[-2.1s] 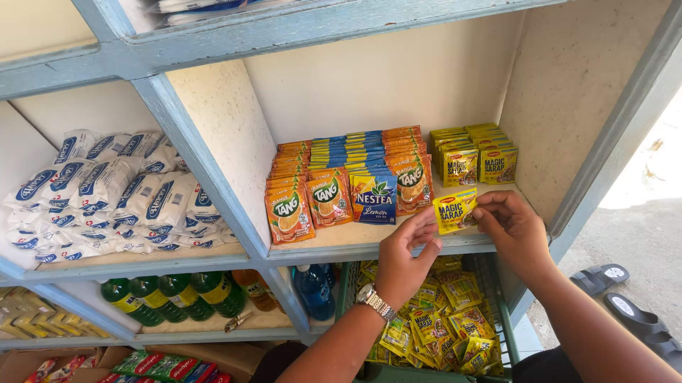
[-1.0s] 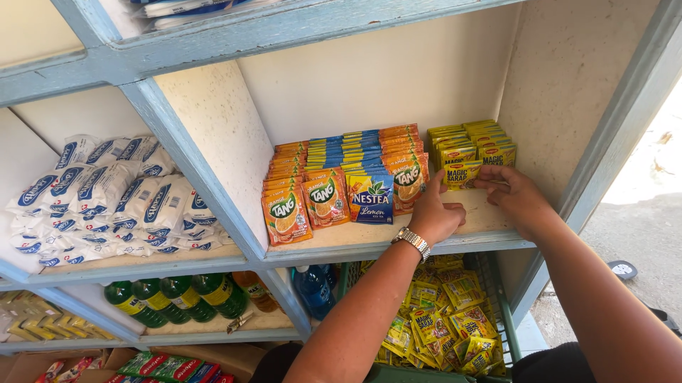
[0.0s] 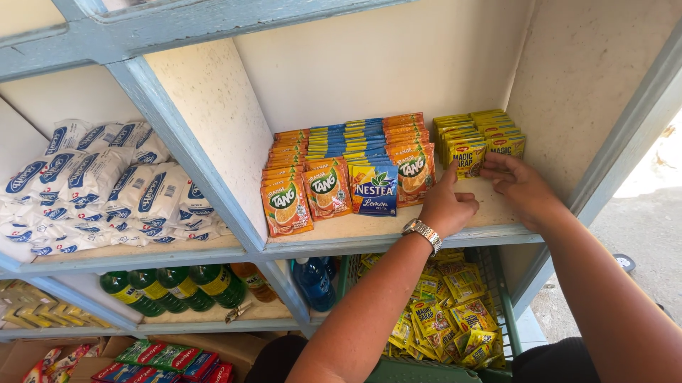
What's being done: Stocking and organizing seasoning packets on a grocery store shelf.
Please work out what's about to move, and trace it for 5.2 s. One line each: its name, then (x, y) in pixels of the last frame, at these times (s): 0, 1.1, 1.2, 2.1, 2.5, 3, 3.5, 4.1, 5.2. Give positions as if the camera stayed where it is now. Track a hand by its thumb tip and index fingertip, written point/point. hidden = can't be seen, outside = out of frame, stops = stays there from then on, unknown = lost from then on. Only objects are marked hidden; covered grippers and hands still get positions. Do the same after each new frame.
yellow Magic Sarap seasoning packet: hidden hidden hidden hidden hidden (407, 301) (411, 290) (423, 284) (442, 212)
left hand: (474, 204)/(453, 160) (404, 285)/(415, 285) (391, 296)/(407, 299) (391, 329)/(398, 307) (396, 345)/(387, 333) (403, 299)/(402, 303) (403, 287)/(407, 279) (414, 297)/(413, 290) (420, 227)/(417, 212)
right hand: (495, 186)/(486, 157) (423, 238)/(421, 226) (403, 278)/(394, 268) (426, 350)/(405, 314) (425, 348)/(405, 326) (417, 306)/(415, 304) (419, 290)/(417, 288) (426, 288)/(418, 273) (468, 224)/(467, 200)

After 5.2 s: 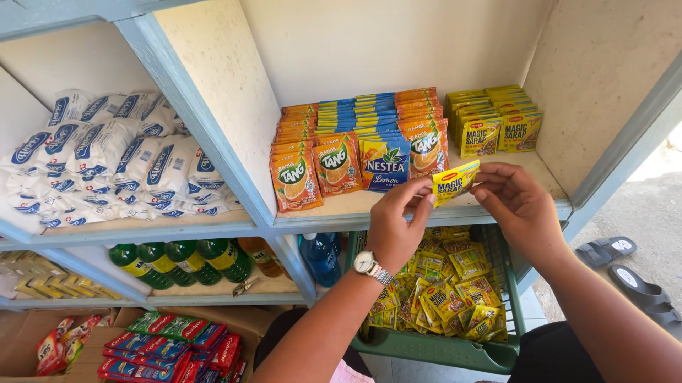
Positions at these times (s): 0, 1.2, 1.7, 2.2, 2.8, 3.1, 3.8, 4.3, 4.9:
yellow Magic Sarap seasoning packet: (455, 182) (520, 141) (520, 131) stops
left hand: (432, 197)/(429, 181) (498, 142)/(496, 138) (498, 133)/(499, 131) (505, 130)/(499, 135) (510, 137)/(499, 136) (504, 146)/(496, 147) (506, 145)/(503, 148) (468, 198)/(460, 192) (425, 278)/(422, 274)
right hand: (480, 194)/(481, 170) (518, 161)/(529, 136) (517, 154)/(526, 132) (518, 145)/(515, 126) (519, 146)/(515, 125) (522, 148)/(515, 148) (524, 148)/(517, 134) (479, 209)/(463, 202) (450, 293)/(449, 295)

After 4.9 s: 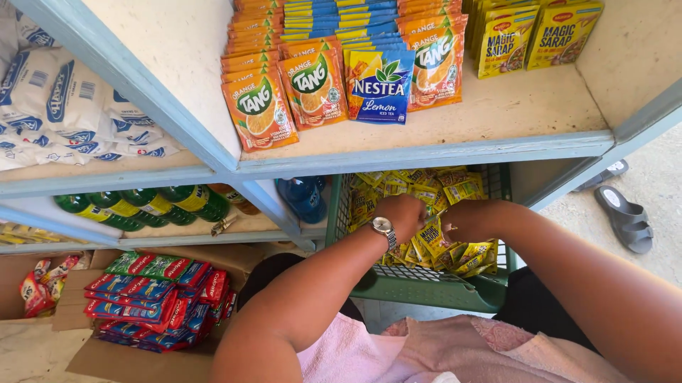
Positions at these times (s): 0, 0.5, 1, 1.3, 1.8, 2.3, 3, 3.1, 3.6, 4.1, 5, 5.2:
yellow Magic Sarap seasoning packet: hidden hidden hidden hidden (427, 230) (436, 203) (449, 197) (452, 202) (486, 208) (492, 158) (535, 96) (534, 92)
left hand: (424, 225)/(420, 221) (423, 236)/(414, 222) (424, 248)/(420, 227) (420, 238)/(426, 229) (418, 219)/(418, 216) (429, 198)/(425, 187) (431, 201)/(429, 197) (434, 204)/(433, 199) (449, 205)/(452, 201) (461, 176)/(456, 166) (519, 115)/(516, 90) (511, 124)/(520, 97)
right hand: (450, 242)/(448, 242) (444, 245)/(441, 210) (447, 253)/(436, 229) (448, 259)/(442, 239) (448, 247)/(432, 222) (456, 207)/(451, 182) (470, 205)/(475, 202) (479, 211)/(481, 210) (513, 213)/(511, 216) (530, 155)/(527, 139) (553, 106)/(554, 73) (545, 103)/(552, 67)

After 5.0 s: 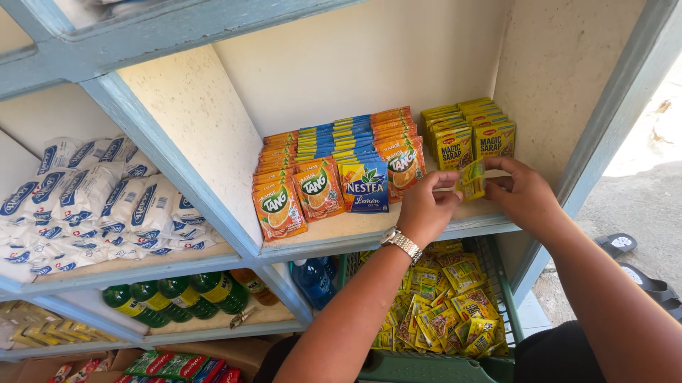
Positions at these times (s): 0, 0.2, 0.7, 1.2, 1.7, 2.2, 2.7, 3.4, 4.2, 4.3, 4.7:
yellow Magic Sarap seasoning packet: (471, 181) (469, 178) (464, 163) (467, 156) (463, 154) (462, 150) (458, 146) stops
left hand: (461, 194)/(456, 177) (458, 201)/(461, 182) (450, 175)/(446, 171) (449, 160)/(446, 157) (448, 169)/(442, 140) (455, 174)/(443, 139) (458, 181)/(457, 165) (462, 177)/(462, 170) (415, 288)/(423, 284) (414, 299)/(420, 289) (420, 325)/(420, 298)
right hand: (488, 187)/(485, 165) (480, 185)/(480, 161) (478, 178)/(487, 152) (477, 169)/(489, 147) (476, 166)/(485, 147) (475, 166)/(478, 147) (467, 177)/(461, 157) (476, 174)/(468, 157) (445, 296)/(425, 281) (450, 299)/(438, 281) (450, 317)/(432, 297)

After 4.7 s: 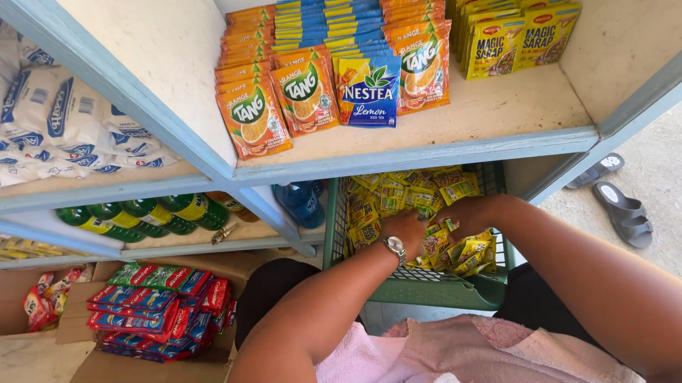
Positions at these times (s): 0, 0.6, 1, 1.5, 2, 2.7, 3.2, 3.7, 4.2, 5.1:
yellow Magic Sarap seasoning packet: hidden hidden (431, 206) (424, 207) (435, 211) (455, 172) (464, 129) (530, 87) (549, 62) (569, 38)
left hand: (420, 252)/(422, 225) (402, 231)/(410, 216) (426, 224)/(423, 209) (423, 209)/(421, 197) (419, 212)/(423, 201) (435, 192)/(434, 176) (441, 154)/(440, 137) (506, 106)/(501, 99) (522, 76)/(525, 68) (536, 62)/(542, 38)
right hand: (453, 245)/(434, 224) (440, 241)/(440, 230) (435, 209)/(434, 197) (438, 214)/(432, 204) (448, 209)/(430, 194) (479, 156)/(485, 141) (495, 138)/(495, 110) (555, 104)/(563, 70) (556, 88)/(564, 49) (550, 78)/(559, 42)

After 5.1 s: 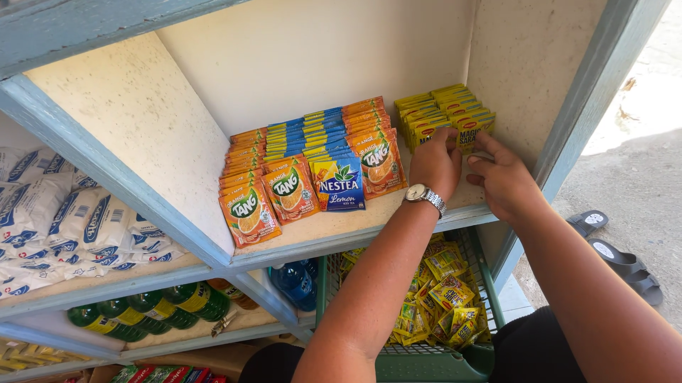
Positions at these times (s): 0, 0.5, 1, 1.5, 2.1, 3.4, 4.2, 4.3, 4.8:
yellow Magic Sarap seasoning packet: (475, 133) (473, 132) (475, 130) (473, 127) (473, 129) (451, 145) stops
yellow Magic Sarap seasoning packet: hidden hidden hidden hidden hidden hidden (401, 317) (400, 315) (396, 304)
left hand: (456, 151)/(456, 134) (453, 144)/(456, 132) (456, 146)/(456, 128) (460, 142)/(455, 127) (456, 148)/(453, 119) (403, 282)/(398, 272) (391, 326)/(394, 303) (391, 315)/(393, 308) (388, 309)/(392, 301)
right hand: (470, 160)/(472, 135) (465, 161)/(472, 136) (467, 159)/(474, 131) (465, 157)/(471, 130) (468, 159)/(471, 135) (416, 285)/(413, 282) (415, 323)/(398, 308) (414, 324)/(401, 309) (417, 296)/(405, 294)

